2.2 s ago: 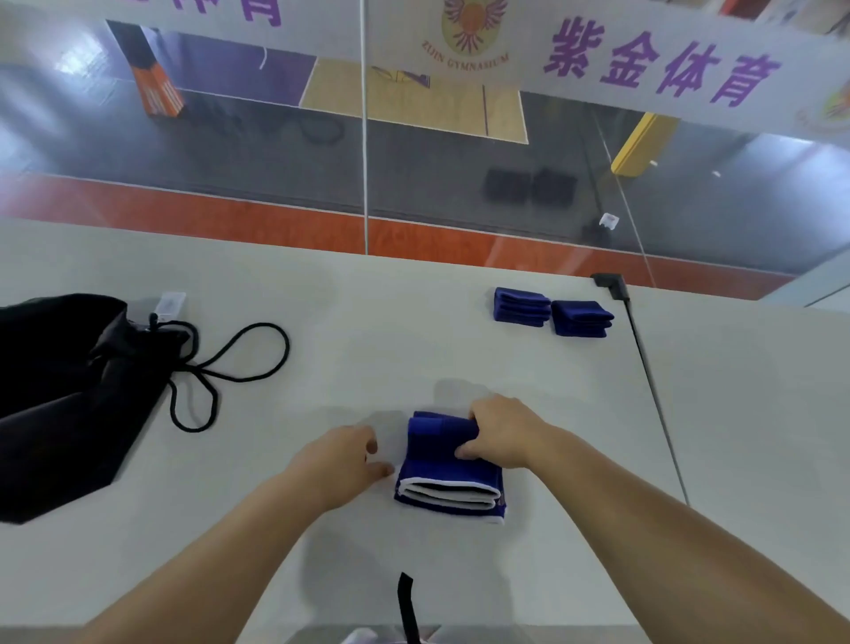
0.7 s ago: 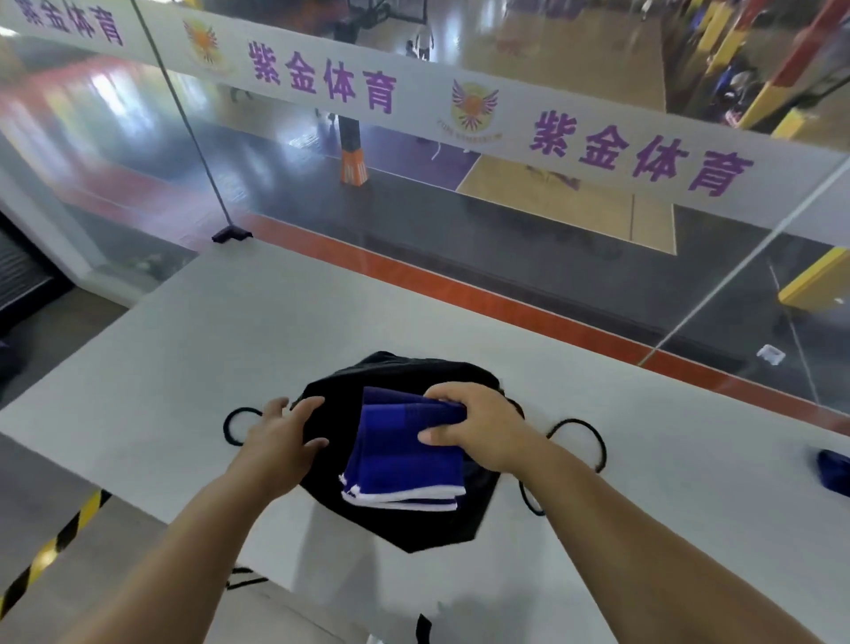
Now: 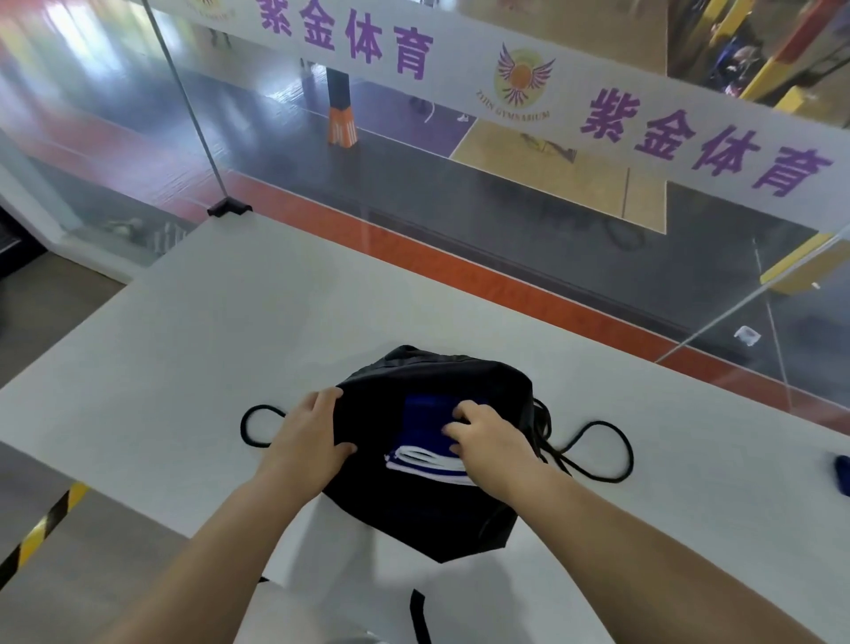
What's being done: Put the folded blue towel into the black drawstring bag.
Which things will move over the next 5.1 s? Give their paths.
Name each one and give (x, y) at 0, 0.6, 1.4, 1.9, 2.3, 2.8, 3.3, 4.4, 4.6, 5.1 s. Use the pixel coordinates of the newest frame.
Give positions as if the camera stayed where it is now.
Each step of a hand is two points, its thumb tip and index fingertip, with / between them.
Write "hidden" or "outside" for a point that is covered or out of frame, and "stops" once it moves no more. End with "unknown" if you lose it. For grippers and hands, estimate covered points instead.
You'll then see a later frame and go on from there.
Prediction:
black drawstring bag: (428, 451) (416, 423) stops
small folded dark blue band: (843, 474) (843, 474) (843, 474) (843, 474) (843, 474) outside (844, 552) outside (802, 598) (634, 566)
left hand: (353, 440)/(338, 387) (421, 473)/(401, 446) outside/(788, 614) outside outside outside outside/(848, 523) outside (781, 627)/(772, 597) (507, 620)/(497, 616)
right hand: (456, 439)/(448, 422) (519, 488)/(508, 446) outside outside outside outside outside outside outside (682, 640)/(668, 603)

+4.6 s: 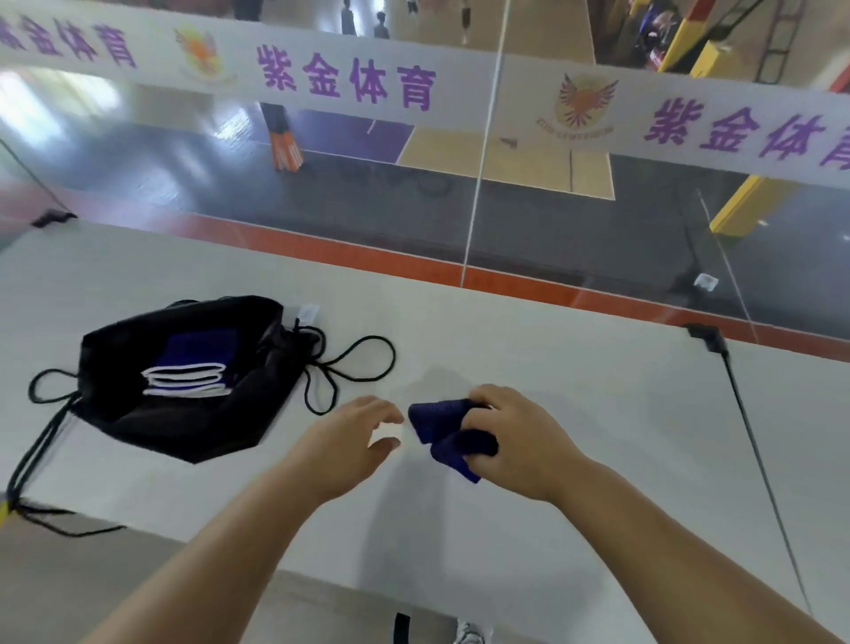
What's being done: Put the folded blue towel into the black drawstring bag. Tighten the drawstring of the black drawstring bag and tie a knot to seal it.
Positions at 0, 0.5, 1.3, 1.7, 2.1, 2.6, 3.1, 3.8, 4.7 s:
folded blue towel with white trim: (191, 365) (191, 365) (191, 365) (191, 365) (191, 365) (191, 365) (191, 365) (168, 314) hidden
black drawstring bag: (189, 378) (189, 378) (211, 391) (210, 386) (196, 376) (207, 363) (224, 378) (207, 344) (172, 254)
small folded dark blue band: (438, 418) (254, 409) (105, 335) (131, 336) (125, 324) (145, 311) (145, 311) (142, 290) hidden
small folded dark blue band: (461, 454) (255, 451) (92, 356) (109, 354) (110, 343) (123, 325) (123, 325) (121, 308) hidden
left hand: (397, 436)/(404, 419) (144, 462)/(142, 462) (82, 357)/(83, 338) (83, 340)/(82, 348) (84, 309)/(83, 314) (139, 292)/(144, 276) (127, 301)/(139, 283) (58, 270)/(44, 273) outside
right hand: (467, 450)/(463, 437) (268, 445)/(268, 423) (107, 352)/(126, 336) (130, 350)/(151, 331) (128, 336)/(153, 310) (266, 334)/(306, 314) (252, 353)/(277, 338) (247, 274)/(262, 270) (237, 118)/(237, 119)

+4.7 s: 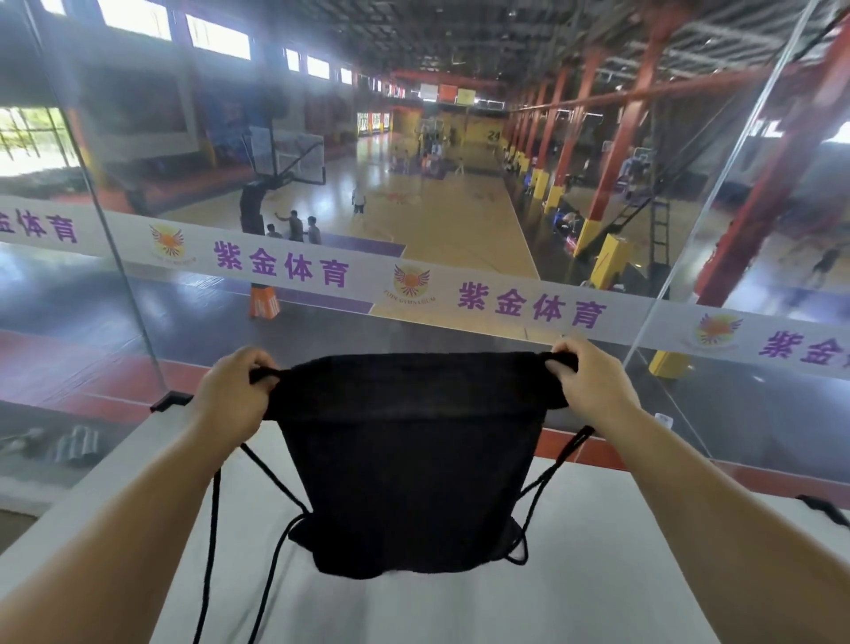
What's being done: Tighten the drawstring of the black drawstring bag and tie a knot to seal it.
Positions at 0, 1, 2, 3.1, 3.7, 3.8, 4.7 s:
black drawstring bag: (412, 458) (409, 457) (413, 472) (402, 474) (402, 473) (400, 472) (399, 481)
left hand: (273, 375)/(280, 373) (413, 357)/(376, 324) (440, 392)/(437, 388) (422, 387)/(409, 385) (414, 399)/(411, 383) (408, 395)/(404, 381) (361, 376)/(363, 390)
right hand: (546, 358)/(547, 359) (491, 361)/(473, 362) (534, 398)/(542, 411) (490, 428)/(499, 414) (485, 381)/(486, 402) (509, 378)/(509, 400) (375, 408)/(386, 349)

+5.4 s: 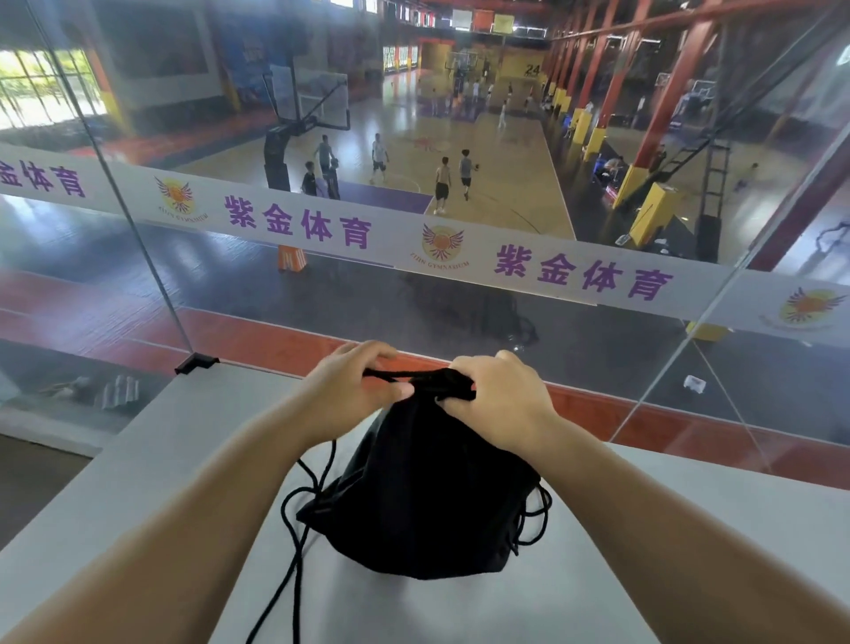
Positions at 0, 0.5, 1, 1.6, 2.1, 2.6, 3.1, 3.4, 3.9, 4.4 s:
black drawstring bag: (422, 485) (429, 487) (441, 482) (436, 482) (476, 475) (481, 482) (478, 478) (473, 478) (480, 430) (487, 442)
left hand: (407, 388)/(402, 361) (424, 375)/(426, 396) (377, 369)/(375, 386) (440, 365)/(433, 383) (374, 338)/(361, 362) (507, 399)/(501, 364) (490, 385)/(460, 360) (453, 384)/(444, 389) (432, 309)/(412, 333) (421, 317)/(399, 347)
right hand: (442, 389)/(444, 383) (438, 389)/(425, 366) (485, 399)/(483, 384) (460, 388)/(449, 357) (506, 393)/(506, 368) (578, 358)/(562, 346) (540, 437)/(546, 415) (547, 414)/(565, 435) (596, 313)/(626, 352) (632, 330)/(653, 372)

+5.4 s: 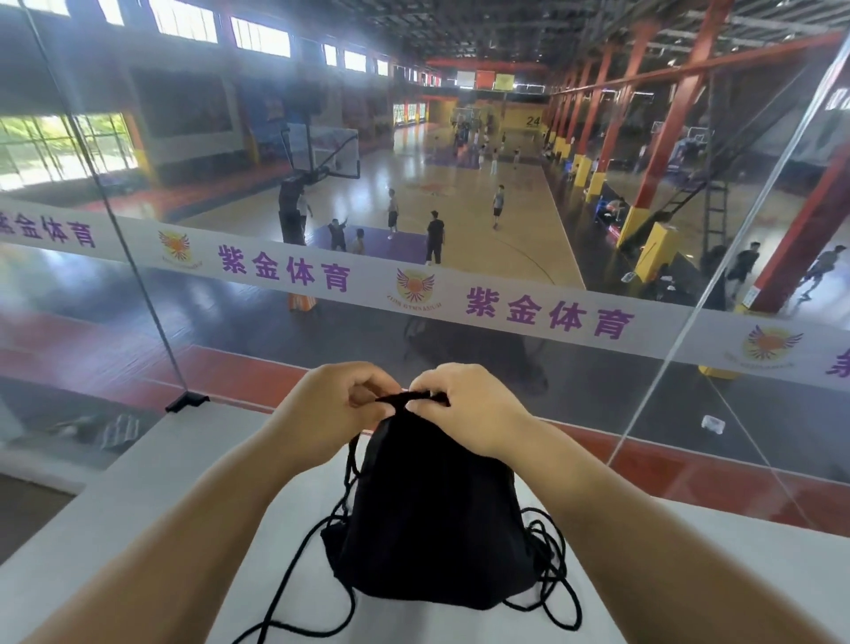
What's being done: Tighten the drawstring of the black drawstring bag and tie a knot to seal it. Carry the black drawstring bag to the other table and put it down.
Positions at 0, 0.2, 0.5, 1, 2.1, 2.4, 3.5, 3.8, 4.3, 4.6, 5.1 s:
black drawstring bag: (436, 507) (428, 504) (418, 501) outside hidden hidden hidden hidden hidden hidden hidden
left hand: (390, 410)/(408, 394) (372, 426)/(370, 433) (369, 428)/(359, 437) (450, 531)/(446, 524) unknown
right hand: (409, 397)/(402, 392) (420, 392)/(418, 393) (462, 381)/(463, 392) (691, 541)/(692, 576) unknown

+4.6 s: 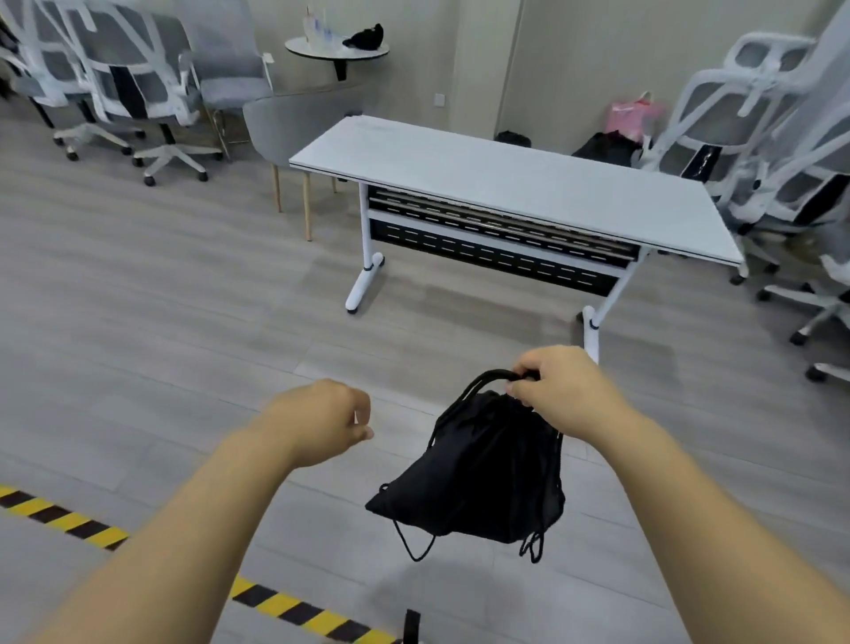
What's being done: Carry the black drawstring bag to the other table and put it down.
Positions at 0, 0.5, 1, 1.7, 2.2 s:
black drawstring bag: (481, 473) (423, 263) (422, 143) (436, 74) (435, 36)
left hand: (376, 424)/(366, 422) (375, 253)/(370, 256) (434, 141)/(438, 119) (447, 37)/(451, 32) (430, 7)/outside
right hand: (509, 383)/(512, 395) (460, 215)/(459, 219) (451, 81)/(448, 83) (469, 52)/(458, 26) (454, 8)/outside

